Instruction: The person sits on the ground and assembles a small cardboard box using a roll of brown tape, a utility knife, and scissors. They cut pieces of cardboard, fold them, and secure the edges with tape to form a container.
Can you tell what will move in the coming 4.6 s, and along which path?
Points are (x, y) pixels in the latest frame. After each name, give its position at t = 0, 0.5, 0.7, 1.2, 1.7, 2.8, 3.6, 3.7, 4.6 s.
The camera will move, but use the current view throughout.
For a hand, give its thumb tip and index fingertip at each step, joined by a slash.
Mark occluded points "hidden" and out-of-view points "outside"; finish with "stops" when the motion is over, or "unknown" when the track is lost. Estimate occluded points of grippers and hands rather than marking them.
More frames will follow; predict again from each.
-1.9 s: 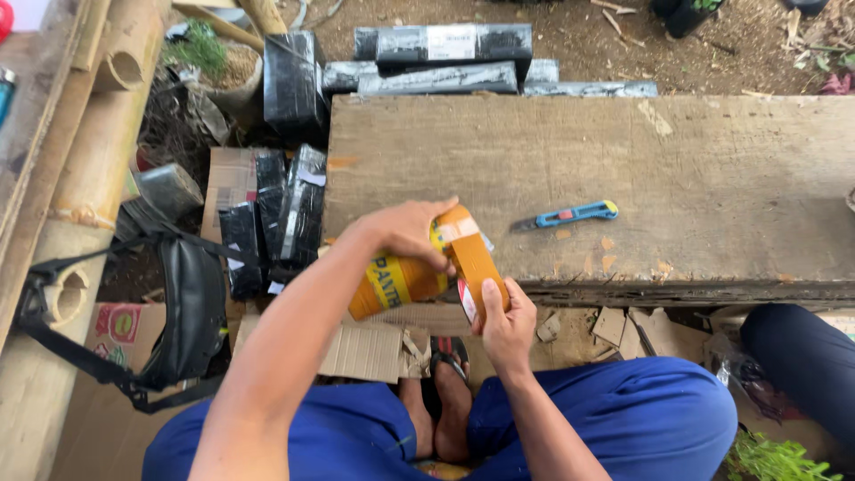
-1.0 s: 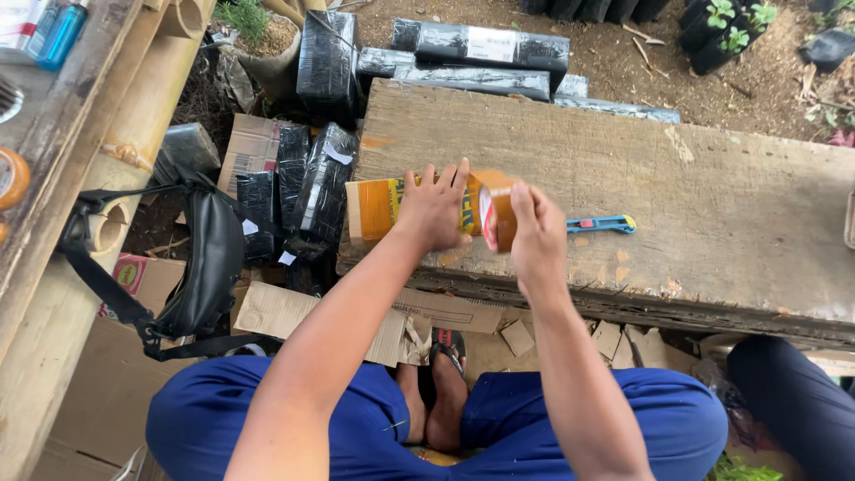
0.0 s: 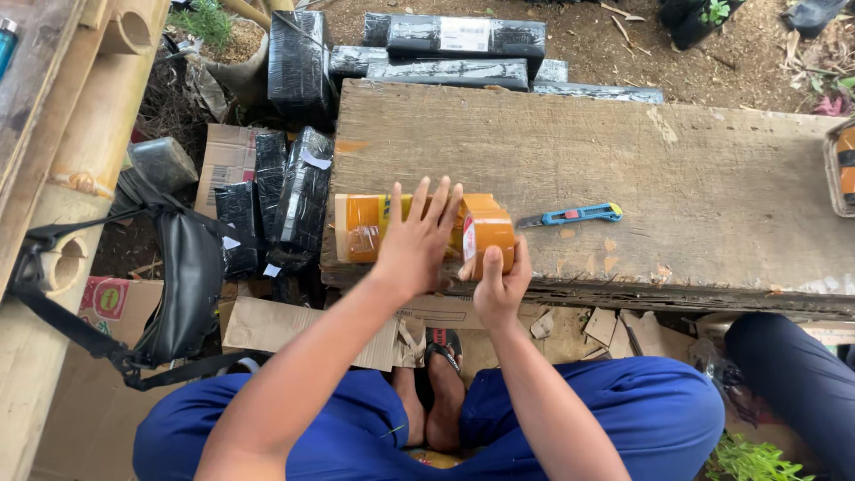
orange taped cardboard box: (407, 227) (407, 202) (413, 204) (421, 228) (414, 214) (423, 221) stops
brown tape roll: (489, 247) (492, 257) (487, 273) (498, 252) (493, 202) (482, 312) (486, 322) (486, 323) (428, 381)
blue utility knife: (573, 215) (573, 215) (573, 215) (573, 215) (573, 215) (573, 215) (574, 248) (585, 237) (589, 230)
left hand: (440, 263)/(455, 184) (451, 252)/(454, 162) (454, 248)/(453, 157) (463, 252)/(453, 175) (452, 250)/(456, 163) (487, 305)/(476, 249) (494, 307)/(470, 227) (492, 307)/(471, 232) (437, 381)/(439, 349)
right hand: (494, 240)/(488, 235) (503, 224)/(485, 233) (496, 252)/(481, 259) (505, 252)/(495, 247) (511, 163)/(487, 175) (506, 278)/(481, 289) (527, 257)/(523, 254) (539, 246)/(537, 245) (477, 268)/(472, 185)

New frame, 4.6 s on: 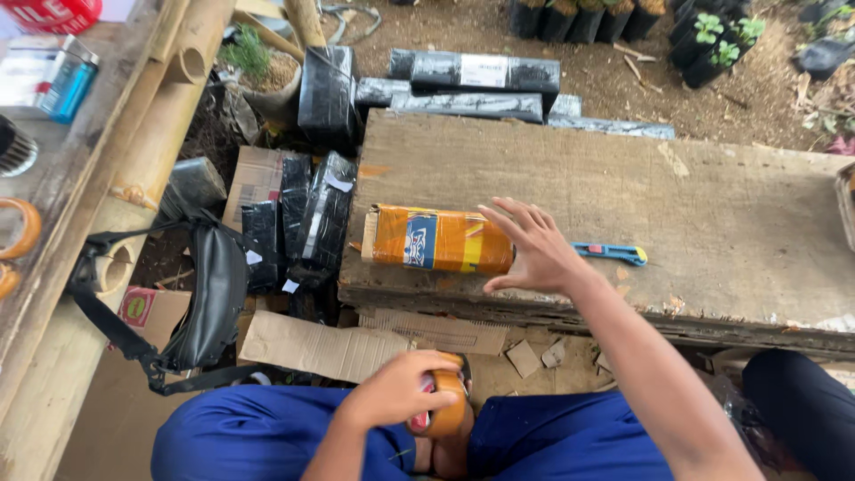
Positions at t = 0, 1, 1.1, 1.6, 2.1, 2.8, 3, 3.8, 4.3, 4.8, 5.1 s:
brown tape roll: (438, 402) outside outside (338, 377) (304, 365) outside outside (574, 216) (497, 177) stops
long cardboard strip: (326, 349) (326, 349) (326, 349) (326, 349) (326, 349) (326, 349) (326, 349) (326, 349) (317, 344) (392, 360) (397, 388)
torn cardboard scrap: (420, 361) (420, 361) (420, 361) (420, 361) (420, 361) (420, 361) (420, 361) (420, 361) (420, 361) (548, 369) (539, 404)
left hand: (447, 402)/(450, 371) outside outside (372, 361)/(353, 355) (339, 339)/(331, 361) outside/(516, 451) outside (448, 466)/(436, 433) outside/(449, 474) (441, 445)/(432, 399) (440, 415)/(436, 388)
right hand: (490, 291)/(488, 210) (565, 369)/(568, 363) (562, 366)/(564, 359) (629, 457)/(684, 443) outside outside/(518, 470) outside (567, 219)/(567, 209) (356, 385)/(344, 342) (466, 444)/(435, 361) (562, 290)/(563, 256)

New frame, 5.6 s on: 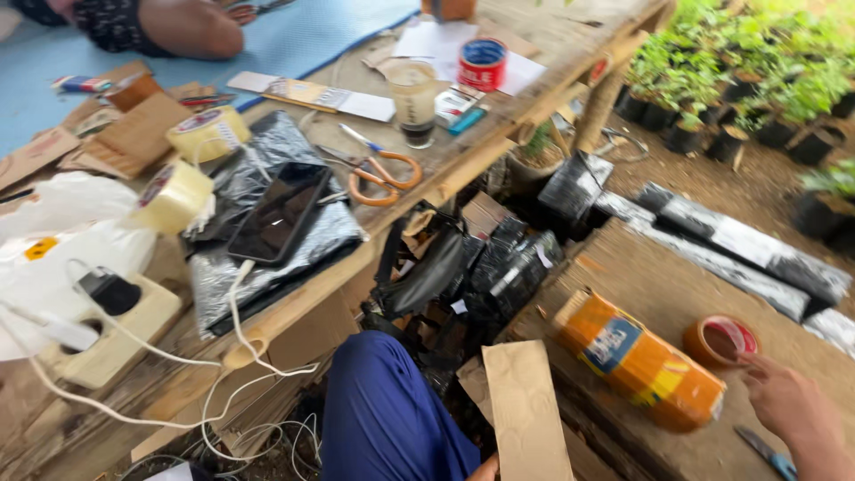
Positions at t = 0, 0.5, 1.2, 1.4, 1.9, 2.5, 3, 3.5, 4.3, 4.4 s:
orange-handled scissors: (367, 171) (371, 176) (677, 410) outside outside outside outside outside outside outside
long cardboard strip: (526, 414) (510, 397) (543, 409) (626, 407) (667, 366) (559, 315) (700, 383) (705, 466) (702, 473) (704, 474)
torn cardboard scrap: hidden hidden outside outside outside outside (535, 476) stops
left hand: (533, 464)/(534, 421) (524, 448)/(522, 397) (525, 457)/(531, 416) (587, 455)/(594, 417) (573, 465)/(584, 428) (468, 393)/(485, 353) (539, 378)/(547, 366) (552, 401)/(567, 403) (562, 411)/(570, 414) (578, 417)/(582, 420)
right hand: (738, 354)/(738, 343) (392, 185)/(404, 156) (629, 434)/(657, 426) outside outside outside outside outside outside outside

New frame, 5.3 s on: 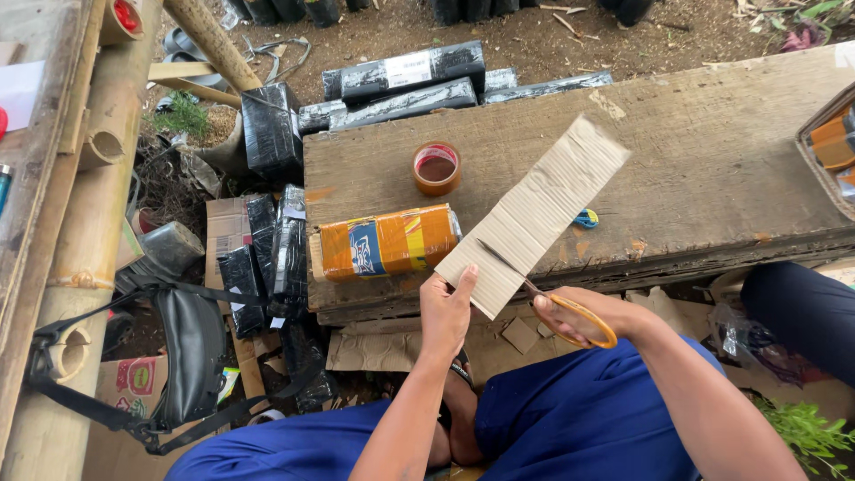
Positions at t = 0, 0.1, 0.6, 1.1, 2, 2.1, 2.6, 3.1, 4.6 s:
orange-handled scissors: (548, 301) (551, 307) (556, 302) (514, 380) (499, 393) (502, 399) (503, 404) (501, 396) (501, 386)
small square cardboard piece: hidden hidden (493, 285) (418, 336) (431, 362) (442, 375) (427, 375) (424, 368) (434, 366)
left hand: (474, 268)/(479, 263) (476, 271)/(481, 267) (487, 277)/(491, 271) (416, 343)/(417, 322) (438, 356)/(448, 353) (444, 365)/(455, 359) (431, 384)/(434, 373) (427, 378)/(415, 354) (437, 366)/(442, 351)
right hand: (538, 297)/(567, 327) (539, 303)/(571, 333) (538, 291)/(561, 317) (492, 390)/(508, 376) (481, 402)/(501, 401) (482, 403)/(500, 402) (481, 412)/(505, 402) (483, 403)/(502, 406) (479, 392)/(500, 400)

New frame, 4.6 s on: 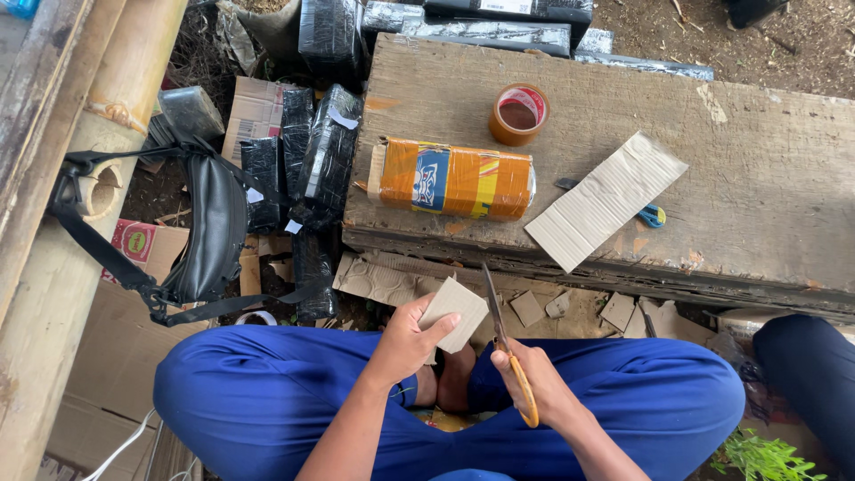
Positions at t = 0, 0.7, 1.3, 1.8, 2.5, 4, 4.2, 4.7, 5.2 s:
orange-handled scissors: (509, 353) (507, 356) (509, 352) (504, 358) (502, 358) (535, 336) (641, 248) (682, 217) (694, 223)
small square cardboard piece: (453, 315) (451, 307) (453, 312) (443, 317) (449, 319) (451, 322) (448, 321) (479, 270) (563, 279)
left hand: (457, 317)/(464, 304) (444, 309)/(446, 293) (446, 313)/(450, 296) (445, 316)/(446, 294) (452, 320)/(454, 303) (453, 323)/(444, 280) (445, 312)/(447, 287) (461, 276)/(466, 256) (505, 234)/(531, 147)
right hand: (489, 352)/(501, 364) (488, 355)/(502, 359) (489, 350)/(505, 364) (488, 360)/(500, 362) (483, 357)/(499, 363) (509, 340)/(529, 348) (615, 253)/(642, 264) (663, 214)/(698, 204) (566, 289)/(561, 279)

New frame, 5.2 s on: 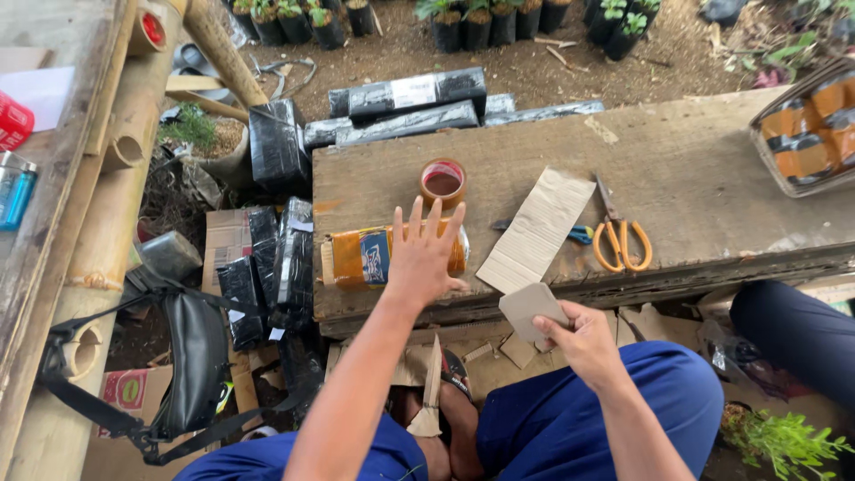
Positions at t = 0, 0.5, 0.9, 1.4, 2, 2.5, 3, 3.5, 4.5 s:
orange taped cardboard box: (394, 254) (416, 224) (422, 232) (425, 235) (424, 237) (418, 239) stops
brown tape roll: (442, 183) (442, 183) (442, 183) (442, 183) (442, 183) (442, 183) (442, 183) (442, 183) (577, 233)
small square cardboard piece: (533, 311) (565, 276) (453, 190) (423, 214) (426, 222) (416, 219) stops
left hand: (465, 285)/(459, 207) (445, 255)/(356, 172) (456, 251)/(368, 200) (433, 242)/(406, 209) (428, 251)/(405, 217) (421, 256)/(396, 218) (429, 253)/(388, 211) (342, 283)/(342, 282) (466, 389)/(460, 363)
right hand: (537, 319)/(532, 312) (582, 291)/(570, 271) (489, 205)/(459, 183) (442, 204)/(430, 177) (435, 209)/(429, 186) (423, 204)/(419, 177) (448, 182)/(430, 173) (518, 310)/(524, 316) (597, 273)/(625, 218)

